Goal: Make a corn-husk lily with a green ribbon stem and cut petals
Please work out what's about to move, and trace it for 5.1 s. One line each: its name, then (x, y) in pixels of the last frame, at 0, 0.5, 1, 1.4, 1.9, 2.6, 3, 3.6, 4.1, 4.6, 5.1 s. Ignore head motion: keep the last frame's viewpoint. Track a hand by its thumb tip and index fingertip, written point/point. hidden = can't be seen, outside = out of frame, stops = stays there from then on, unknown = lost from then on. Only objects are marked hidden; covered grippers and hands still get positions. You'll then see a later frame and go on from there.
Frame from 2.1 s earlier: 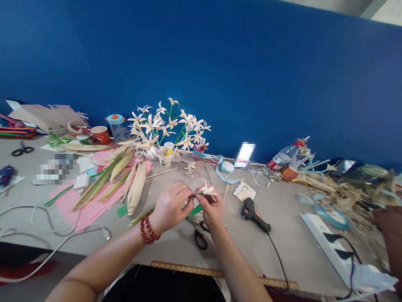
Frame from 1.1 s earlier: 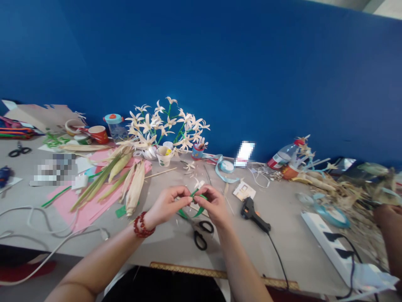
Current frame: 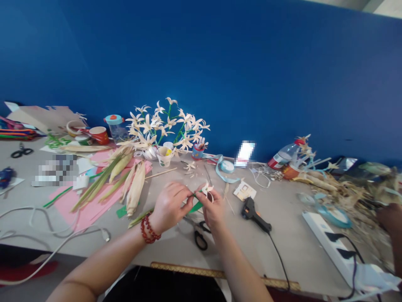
white corn-husk lily on a thin stem: (206, 190) (203, 188) (201, 185) (200, 184) (197, 184) (196, 184) (192, 186) (193, 184) (193, 183) (190, 184) (184, 181)
green satin ribbon: (197, 206) (196, 206) (197, 203) (197, 202) (189, 211) (189, 211) (187, 211) (188, 210) (189, 210) (190, 209) (194, 202)
left hand: (191, 198)/(193, 200) (190, 196)/(188, 203) (193, 196)/(190, 204) (192, 194)/(190, 201) (192, 194)/(188, 203) (192, 196)/(190, 197) (192, 200)/(188, 201) (191, 197)/(188, 198) (193, 197)/(190, 197) (192, 193)/(189, 192) (188, 189)/(183, 189)
right hand: (197, 193)/(200, 194) (194, 195)/(197, 196) (196, 195)/(198, 194) (194, 193)/(196, 196) (194, 193)/(195, 195) (194, 193)/(197, 197) (191, 197)/(194, 199) (193, 194)/(196, 196) (194, 194)/(195, 196) (192, 195)/(197, 200) (192, 196)/(193, 202)

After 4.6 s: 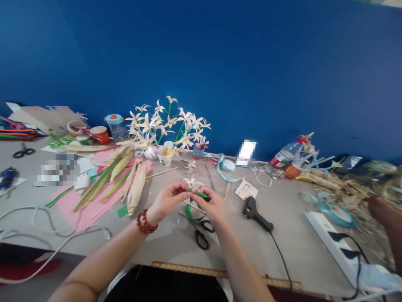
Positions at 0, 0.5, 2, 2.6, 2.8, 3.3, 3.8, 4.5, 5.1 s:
green satin ribbon: (190, 209) (195, 201) (196, 205) (195, 203) (195, 201) (198, 202) (201, 205) (197, 210) (202, 204)

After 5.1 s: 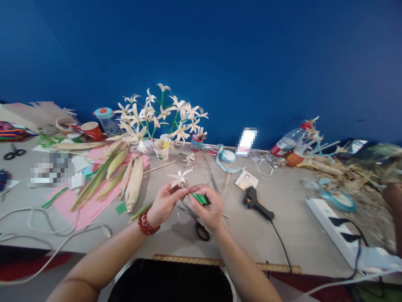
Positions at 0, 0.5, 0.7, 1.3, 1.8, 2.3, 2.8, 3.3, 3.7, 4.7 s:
green satin ribbon: (200, 199) (197, 208) (198, 197) (198, 203) (199, 196) (198, 193) (197, 202) (198, 197) (196, 202) (197, 194)

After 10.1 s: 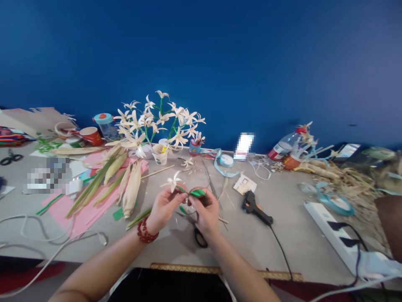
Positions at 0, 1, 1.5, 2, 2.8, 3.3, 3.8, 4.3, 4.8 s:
white corn-husk lily on a thin stem: (174, 183) (176, 184) (177, 180) (177, 183) (167, 181) (160, 194) (163, 198) (167, 195) (164, 192)
green satin ribbon: (197, 194) (197, 195) (195, 195) (195, 195) (178, 230) (179, 231) (175, 253) (175, 237) (174, 231)
black hot glue gun: (253, 207) (253, 207) (253, 207) (253, 207) (253, 207) (253, 207) (253, 206) (257, 204) (275, 198)
left hand: (187, 194)/(187, 195) (188, 195)/(187, 196) (186, 194)/(189, 195) (189, 196)/(188, 197) (179, 194)/(182, 195) (177, 209)/(180, 212) (176, 213)/(178, 217) (179, 211)/(181, 215) (179, 208)/(181, 211)
right hand: (190, 197)/(194, 198) (192, 198)/(196, 199) (190, 198)/(196, 199) (192, 197)/(197, 199) outside/(169, 275) (252, 220)/(249, 212) (258, 215)/(256, 209) (263, 210)/(263, 206) (283, 200)/(264, 204)

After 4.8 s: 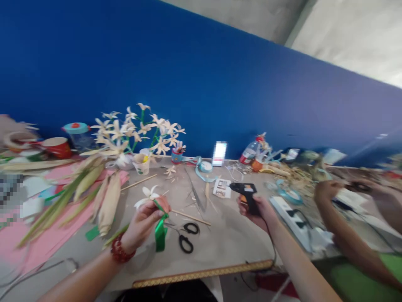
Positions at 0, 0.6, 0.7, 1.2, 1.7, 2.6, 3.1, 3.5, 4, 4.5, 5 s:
white corn-husk lily on a thin stem: (150, 196) (142, 201) (143, 200) (145, 202) (146, 202) (146, 200) (147, 197) (147, 197) (145, 194) (148, 194) (145, 196)
green satin ribbon: (160, 234) (156, 239) (156, 235) (159, 236) (159, 235) (160, 230) (158, 229) (159, 228) (154, 227) (161, 226) (158, 228)
black hot glue gun: (247, 194) (191, 240) (187, 239) (184, 236) (182, 236) (182, 235) (182, 235) (181, 233) (213, 212) (229, 203) (226, 203)
left hand: (165, 210)/(167, 213) (158, 212)/(160, 214) (158, 212)/(160, 214) (160, 212)/(159, 215) (161, 211)/(161, 214) (161, 210)/(160, 213) (161, 209)/(161, 212) stops
right hand: (253, 196)/(240, 201) (187, 256)/(184, 249) (184, 257)/(182, 248) (183, 251)/(182, 240) (184, 248)/(183, 235) (185, 247)/(183, 233) (185, 245)/(183, 235) (184, 244)/(181, 234) (212, 221)/(213, 215) (235, 210)/(234, 202) (153, 244)/(159, 236)

